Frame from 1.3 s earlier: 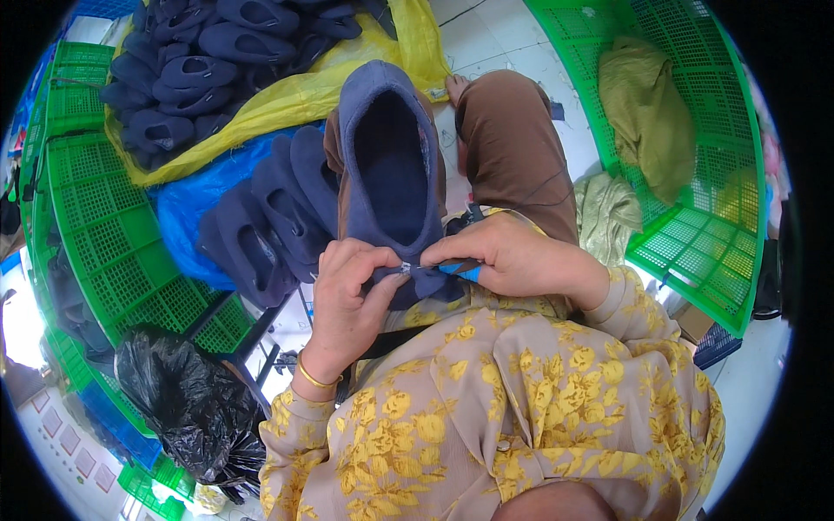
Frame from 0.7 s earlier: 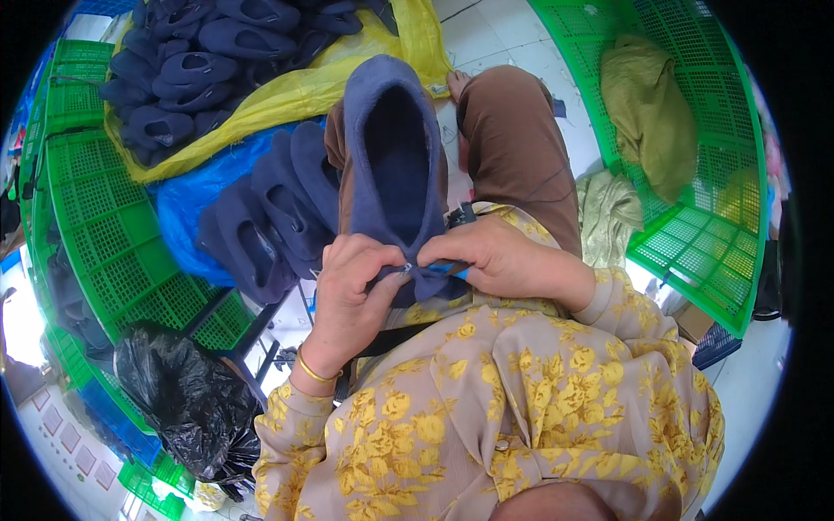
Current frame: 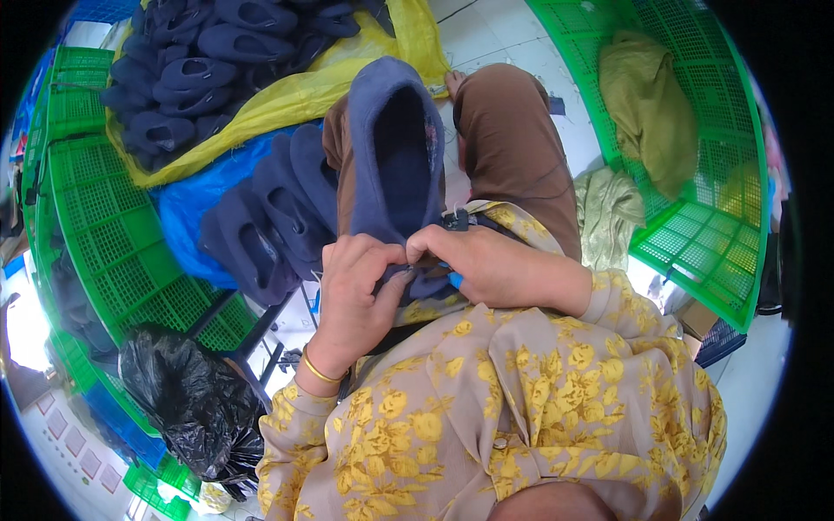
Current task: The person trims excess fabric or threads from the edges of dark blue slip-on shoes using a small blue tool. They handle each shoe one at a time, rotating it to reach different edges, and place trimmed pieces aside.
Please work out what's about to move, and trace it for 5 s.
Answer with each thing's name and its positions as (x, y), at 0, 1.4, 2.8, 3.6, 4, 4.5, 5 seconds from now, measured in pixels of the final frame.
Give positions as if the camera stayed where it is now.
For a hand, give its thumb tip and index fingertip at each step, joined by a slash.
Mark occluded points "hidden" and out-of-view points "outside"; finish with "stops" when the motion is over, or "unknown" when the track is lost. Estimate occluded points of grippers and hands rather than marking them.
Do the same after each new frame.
dark blue slip-on shoe with bow: (397, 169) (395, 172) (378, 172) (376, 169) (386, 165) (380, 164) (381, 172)
small black thread snips: (450, 241) (455, 256) (429, 248) (418, 251) (417, 249) (426, 216) (504, 157)
left hand: (403, 277)/(401, 263) (401, 272)/(396, 263) (398, 267)/(393, 259) (393, 274)/(393, 266) (397, 271)/(390, 262) (394, 270)/(385, 255) (401, 267)/(394, 258)
right hand: (449, 272)/(419, 260) (460, 264)/(436, 251) (435, 241)/(412, 242) (418, 257)/(400, 242) (423, 254)/(410, 240) (419, 253)/(401, 253) (446, 189)/(443, 178)

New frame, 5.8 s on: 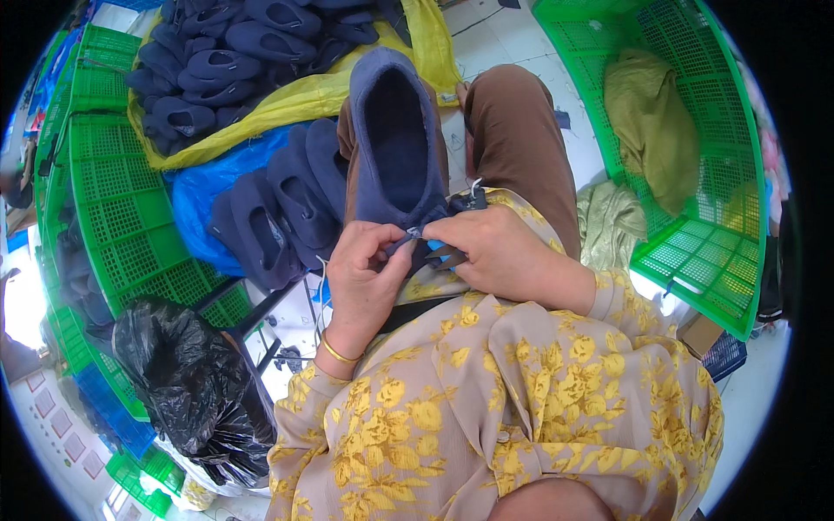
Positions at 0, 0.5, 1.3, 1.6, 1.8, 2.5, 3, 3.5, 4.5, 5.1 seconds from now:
dark blue slip-on shoe with bow: (395, 154) (397, 154) (395, 154) (393, 154) (391, 152) (392, 150) (394, 150) (396, 144) (380, 166) (429, 203)
small black thread snips: (450, 247) (438, 244) (440, 241) (442, 237) (436, 233) (438, 229) (442, 198) (424, 215) (530, 233) (491, 204)
left hand: (406, 247)/(399, 238) (405, 253)/(402, 242) (403, 253)/(404, 243) (404, 250)/(404, 240) (406, 251)/(406, 241) (406, 252)/(408, 240) (408, 258)/(413, 244) (412, 255)/(415, 243) (398, 204)/(393, 192) (402, 161)/(401, 160)
right hand: (453, 256)/(431, 236) (443, 251)/(440, 239) (447, 251)/(434, 237) (439, 244)/(428, 230) (437, 240)/(431, 216) (427, 242)/(416, 216) (427, 234)/(406, 228) (417, 220)/(396, 214) (486, 247)/(476, 241) (479, 225)/(456, 193)

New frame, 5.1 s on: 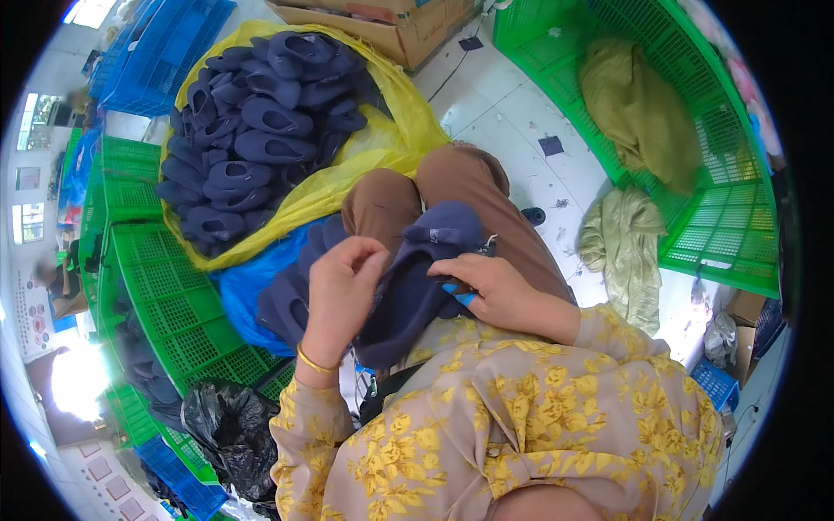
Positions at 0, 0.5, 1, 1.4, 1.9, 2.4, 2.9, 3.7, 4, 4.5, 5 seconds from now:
dark blue slip-on shoe with bow: (414, 284) (412, 285) (407, 286) (418, 266) (417, 266) (430, 261) (433, 253) (437, 256) (437, 259) (448, 262) (466, 255)
small black thread snips: (469, 271) (470, 272) (470, 234) (500, 245) (500, 261) (521, 295) (642, 301) (497, 273) (491, 263) (516, 276) (518, 285)
left hand: (384, 257)/(385, 255) (393, 250)/(395, 235) (381, 270)/(380, 270) (325, 246)/(308, 270) (320, 207)/(317, 198) (426, 212)/(424, 221) (418, 208)/(422, 210) (439, 205)/(446, 196) (438, 209)/(447, 200) (452, 220)/(455, 212) (459, 200)/(448, 219)
right hand: (464, 290)/(435, 271) (468, 291)/(439, 273) (457, 248)/(451, 229) (480, 252)/(491, 239) (481, 270)/(485, 260) (508, 307)/(504, 287) (644, 292)/(643, 296) (480, 295)/(486, 289) (456, 282)/(478, 281) (493, 296)/(516, 293) (491, 301)/(513, 298)

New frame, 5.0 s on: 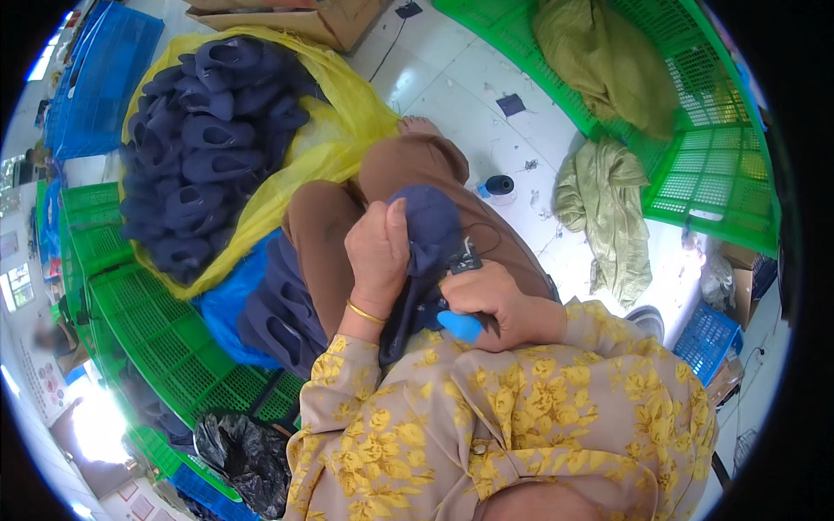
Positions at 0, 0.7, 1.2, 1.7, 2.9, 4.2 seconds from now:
dark blue slip-on shoe with bow: (420, 260) (401, 257) (404, 265) (403, 270) (403, 270) (401, 276)
small black thread snips: (477, 293) (539, 251) (535, 227) (463, 254) (455, 245) (445, 235)
sewing needle with dark thread: hidden (482, 252) (511, 237) (415, 247) (416, 243) (413, 234)
left hand: (402, 201)/(394, 223) (402, 242)/(397, 229) (390, 239)/(391, 229) (391, 240)/(394, 229) (393, 235)/(401, 228) (397, 236)/(407, 231)
right hand: (449, 314)/(472, 309) (500, 251)/(521, 270) (513, 238)/(515, 217) (449, 266)/(439, 262) (444, 257)/(428, 246) (439, 248)/(431, 226)

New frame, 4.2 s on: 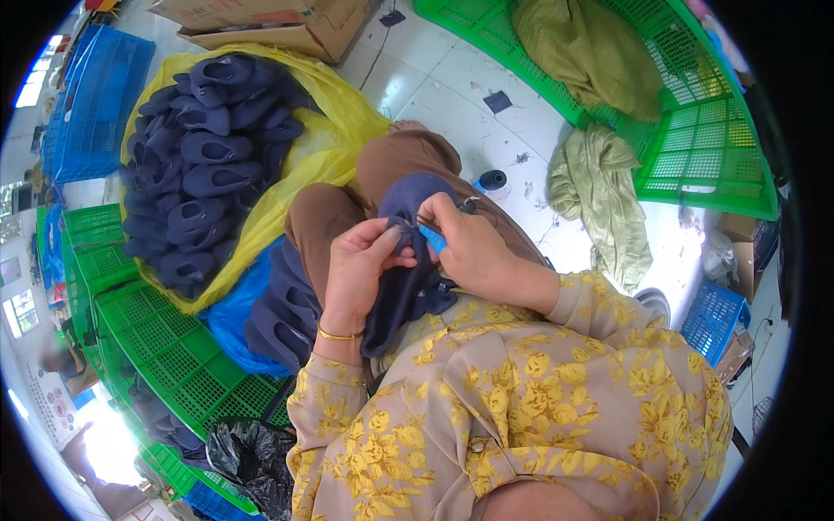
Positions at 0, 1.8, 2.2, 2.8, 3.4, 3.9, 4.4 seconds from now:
dark blue slip-on shoe with bow: (401, 267) (408, 253) (404, 252) (396, 271) (404, 256) stops
small black thread snips: (440, 224) hidden hidden (440, 228) (601, 167) (639, 167) (483, 212)
left hand: (395, 229)/(404, 224) (408, 217)/(396, 222) (403, 238)/(400, 237) (403, 245)/(403, 245) (378, 246)/(381, 247) (405, 226)/(381, 237) (396, 235)/(398, 231)

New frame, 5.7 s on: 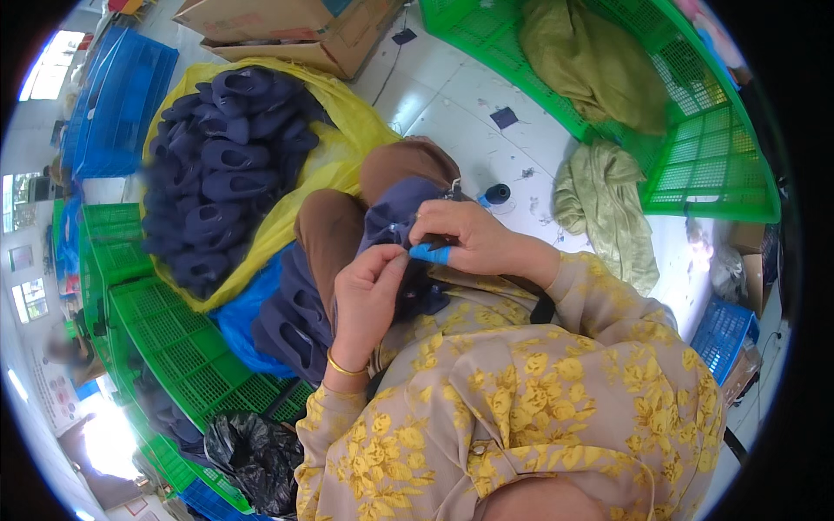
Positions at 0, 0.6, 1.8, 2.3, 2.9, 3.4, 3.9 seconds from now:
small black thread snips: (440, 236) (586, 153) (736, 172) (444, 225) (450, 226) (442, 226) (437, 227)
left hand: (402, 259)/(405, 255) (396, 239)/(394, 235) (400, 231)/(402, 224) (389, 228)/(388, 230) (397, 245)/(396, 246) (392, 251)/(396, 253) (367, 248)/(358, 232)
right hand: (425, 252)/(418, 243) (587, 129)/(581, 122) (729, 155)/(729, 149) (443, 242)/(442, 227) (447, 243)/(448, 235) (439, 247)/(442, 236) (434, 245)/(411, 220)

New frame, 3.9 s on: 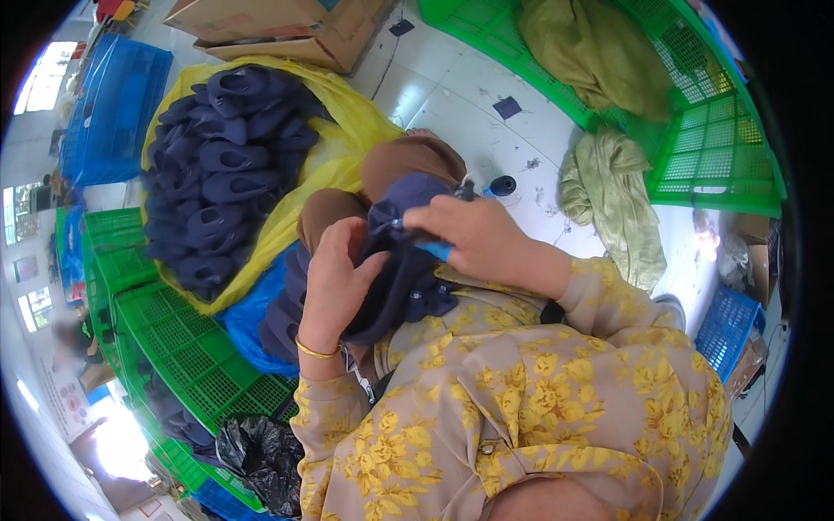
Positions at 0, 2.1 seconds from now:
left hand: (371, 251)/(361, 235) (234, 325)/(236, 321)
right hand: (440, 246)/(416, 222) (459, 173)/(467, 176)

